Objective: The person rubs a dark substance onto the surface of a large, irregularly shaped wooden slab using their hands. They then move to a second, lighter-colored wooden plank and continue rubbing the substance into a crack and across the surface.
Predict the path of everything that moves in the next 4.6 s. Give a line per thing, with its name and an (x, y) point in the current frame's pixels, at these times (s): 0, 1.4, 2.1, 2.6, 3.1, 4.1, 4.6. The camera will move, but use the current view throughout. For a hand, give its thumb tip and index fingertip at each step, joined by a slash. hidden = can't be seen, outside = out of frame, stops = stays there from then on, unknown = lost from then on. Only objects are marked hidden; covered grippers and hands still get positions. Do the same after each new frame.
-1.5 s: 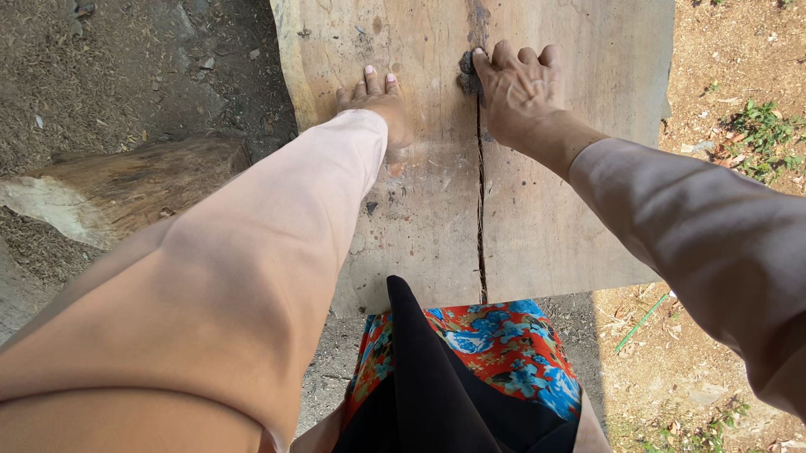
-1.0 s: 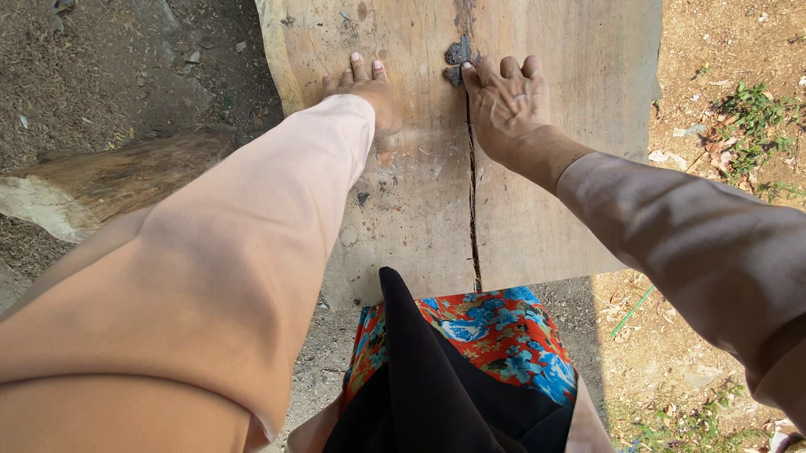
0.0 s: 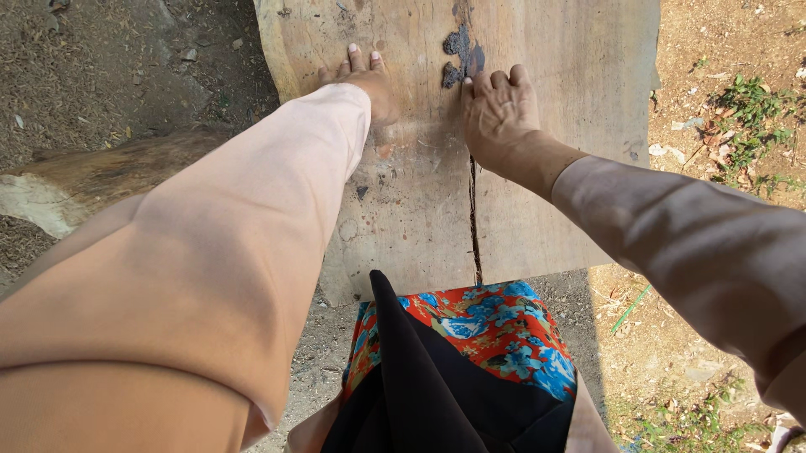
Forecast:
right hand: (488, 116)/(471, 82) (490, 124)/(475, 80) (500, 112)/(487, 73) (493, 137)/(468, 101) (496, 108)/(466, 61) (496, 137)/(475, 107) (504, 140)/(465, 105)

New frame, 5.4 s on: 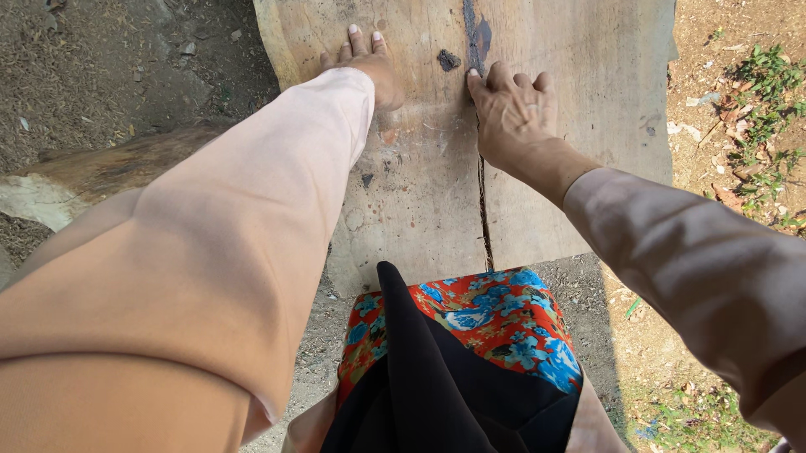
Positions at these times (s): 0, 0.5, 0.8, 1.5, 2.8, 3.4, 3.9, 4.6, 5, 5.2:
right hand: (500, 114)/(473, 75) (511, 130)/(475, 102) (506, 118)/(480, 71) (500, 133)/(466, 92) (499, 127)/(502, 65) (493, 142)/(471, 78) (487, 117)/(480, 93) (499, 127)/(467, 83) (489, 124)/(461, 72) (489, 127)/(463, 74)

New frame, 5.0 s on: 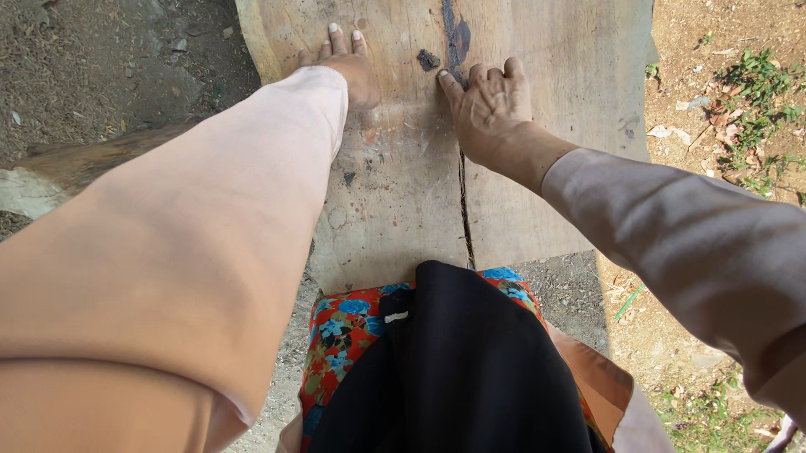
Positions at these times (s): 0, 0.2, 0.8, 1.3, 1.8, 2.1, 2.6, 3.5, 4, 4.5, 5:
right hand: (474, 123)/(446, 71) (474, 127)/(448, 73) (484, 119)/(460, 72) (492, 121)/(459, 83) (460, 114)/(452, 67) (464, 97)/(463, 38) (478, 117)/(461, 72) (484, 123)/(467, 95) (476, 135)/(470, 99) (479, 129)/(468, 83) (481, 110)/(461, 61)

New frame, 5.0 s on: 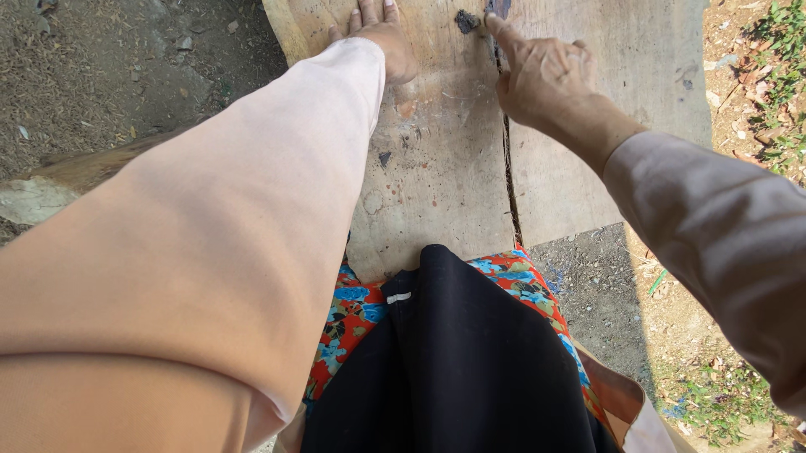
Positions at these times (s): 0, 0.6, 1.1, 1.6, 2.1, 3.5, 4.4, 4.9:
left hand: (400, 65)/outside (399, 67)/outside (401, 67)/outside (395, 68)/outside (395, 67)/outside (406, 96)/(454, 20) (398, 113)/(414, 32) (399, 121)/(413, 45)
right hand: (520, 72)/(495, 19) (518, 85)/(500, 53) (524, 55)/(496, 13) outside (521, 79)/(499, 46) (494, 66)/(482, 51) (512, 120)/(499, 79) (485, 142)/(478, 90)

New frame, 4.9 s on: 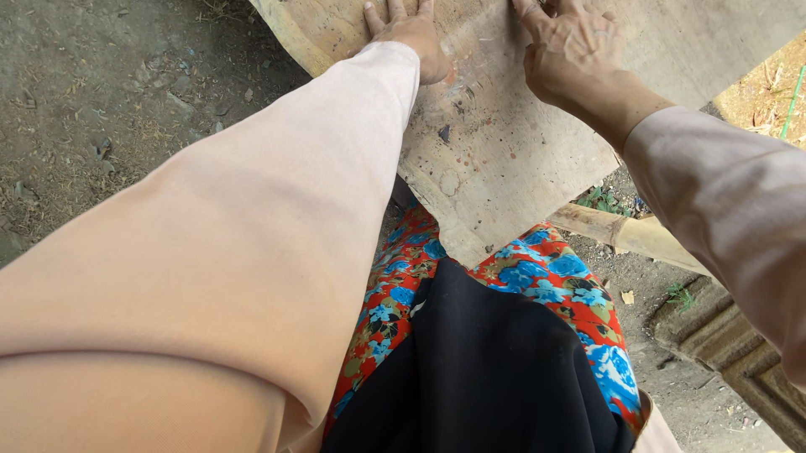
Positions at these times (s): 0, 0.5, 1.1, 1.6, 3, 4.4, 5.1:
left hand: (444, 72)/outside (432, 63)/outside (440, 65)/outside (437, 62)/outside (448, 87)/(418, 20) outside outside
right hand: (546, 45)/outside (549, 30)/outside (538, 23)/outside (521, 38)/outside (518, 25)/outside (526, 39)/(513, 3) (551, 26)/outside

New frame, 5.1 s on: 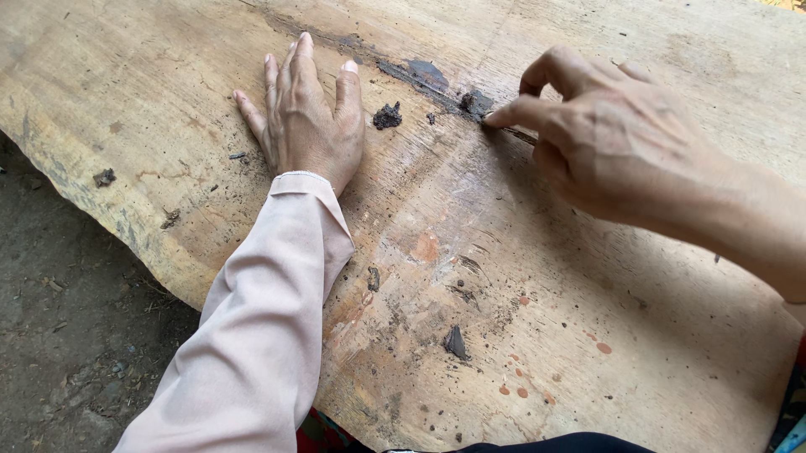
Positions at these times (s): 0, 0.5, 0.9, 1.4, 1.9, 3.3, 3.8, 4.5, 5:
small dab of dark putty: (474, 106) (458, 101) (473, 109) (477, 107) (472, 110) (495, 116) (481, 116) (478, 109) (480, 104)
right hand: (550, 126)/(501, 118) (524, 120)/(469, 103) (551, 132)/(497, 122) (532, 140)/(496, 118) (547, 130)/(498, 121) (574, 134)/(520, 128) (549, 155)/(497, 130) (547, 134)/(489, 118) (549, 126)/(493, 115)

